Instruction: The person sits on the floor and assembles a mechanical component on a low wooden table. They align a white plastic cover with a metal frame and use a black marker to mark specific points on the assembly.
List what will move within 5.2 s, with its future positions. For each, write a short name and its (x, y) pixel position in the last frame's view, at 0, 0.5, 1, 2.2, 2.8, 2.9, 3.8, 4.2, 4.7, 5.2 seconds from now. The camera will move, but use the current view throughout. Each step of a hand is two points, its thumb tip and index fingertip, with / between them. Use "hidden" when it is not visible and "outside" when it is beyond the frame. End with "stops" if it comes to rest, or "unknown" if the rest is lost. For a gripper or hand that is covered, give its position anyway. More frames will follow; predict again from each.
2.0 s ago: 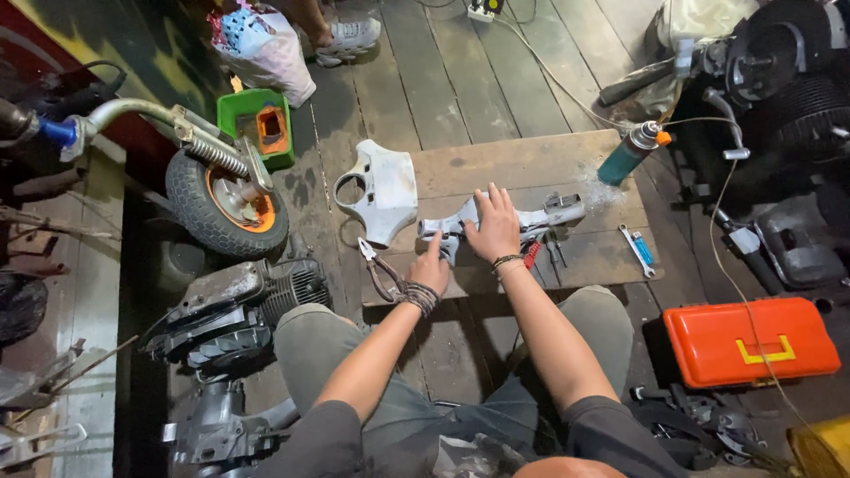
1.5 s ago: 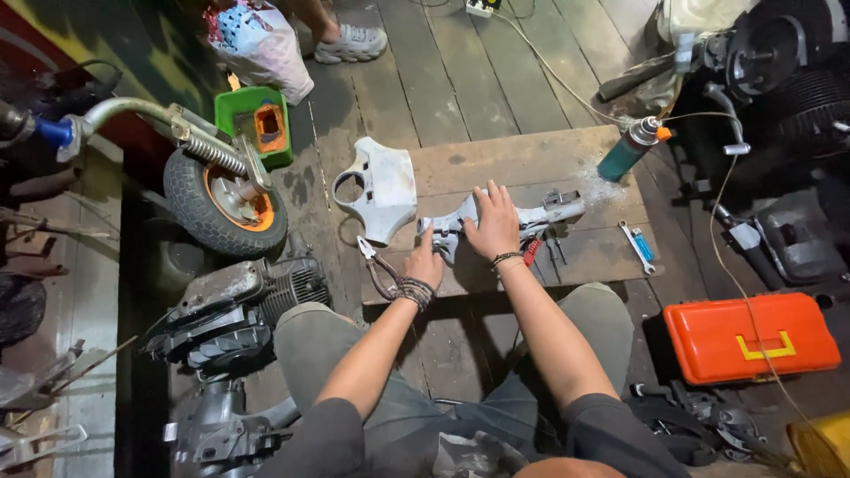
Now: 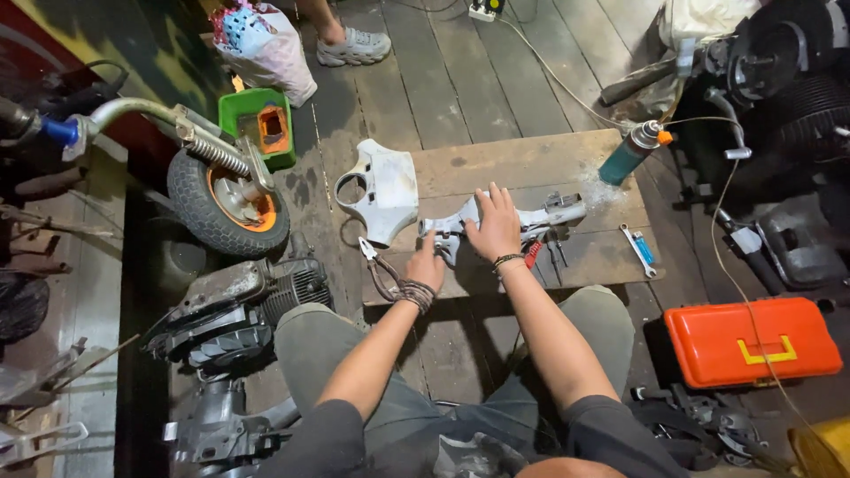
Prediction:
left hand: (439, 257)/(433, 230) (435, 255)/(429, 226) (449, 266)/(449, 240) (432, 258)/(422, 226) (445, 263)/(442, 232) (433, 254)/(427, 226) (456, 261)/(451, 231) (461, 269)/(455, 235) (457, 265)/(451, 233) (445, 270)/(439, 238)

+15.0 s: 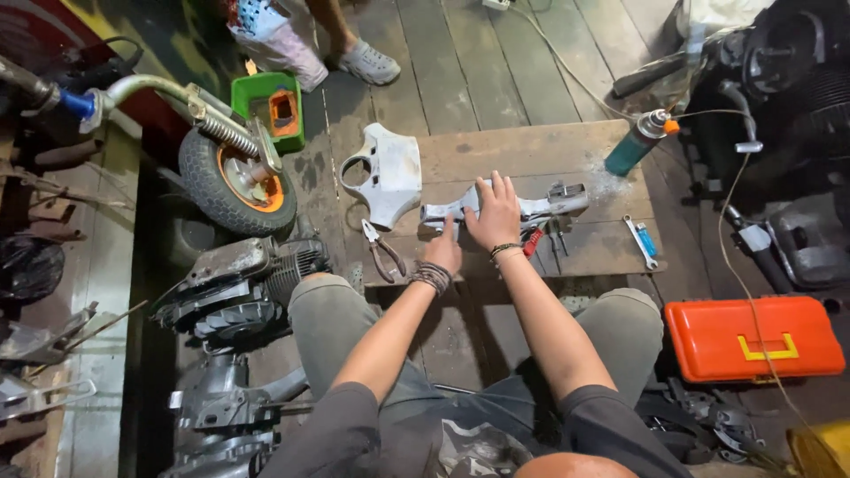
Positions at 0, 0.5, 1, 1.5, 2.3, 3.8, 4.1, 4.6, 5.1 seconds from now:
left hand: (455, 244)/(449, 214) (445, 240)/(436, 213) (444, 242)/(437, 213) (438, 238)/(430, 210) (463, 251)/(457, 218) (459, 228)/(450, 203) (462, 225)/(451, 201) (462, 219)/(453, 194) (456, 214)/(446, 194)
right hand: (467, 211)/(479, 180) (467, 212)/(478, 180) (468, 211)/(478, 179) (468, 212)/(480, 181) (469, 212)/(480, 182) (467, 211)/(488, 165) stops

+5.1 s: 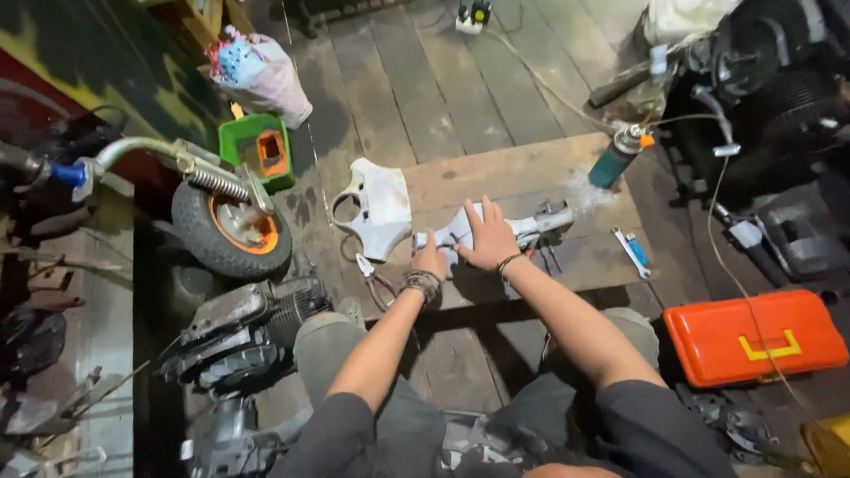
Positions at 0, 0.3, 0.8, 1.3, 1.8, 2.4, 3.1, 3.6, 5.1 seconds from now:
left hand: (440, 249)/(429, 229) (444, 250)/(433, 230) (452, 257)/(444, 232) (451, 258)/(441, 235) (455, 263)/(446, 237) (451, 262)/(444, 237) (436, 257)/(425, 236) (429, 252)/(418, 233) (435, 258)/(427, 235)
right hand: (454, 248)/(467, 200) (454, 248)/(467, 200) (452, 248)/(464, 200) (452, 246)/(465, 200) (451, 232)/(467, 199) (462, 217)/(467, 203) stops

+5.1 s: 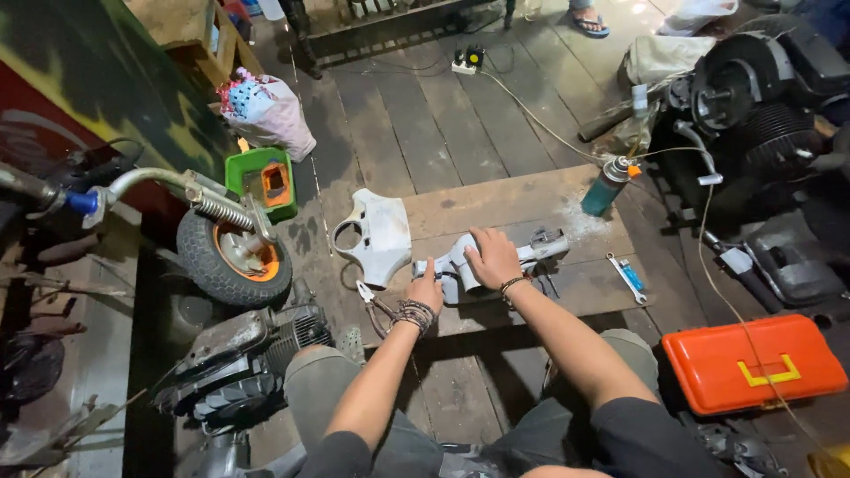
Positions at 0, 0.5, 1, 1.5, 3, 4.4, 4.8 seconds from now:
left hand: (438, 281)/(430, 258) (438, 278)/(431, 256) (437, 280)/(428, 260) (423, 286)/(411, 263) (428, 295)/(420, 272) (420, 287)/(412, 262) (426, 299)/(419, 272)

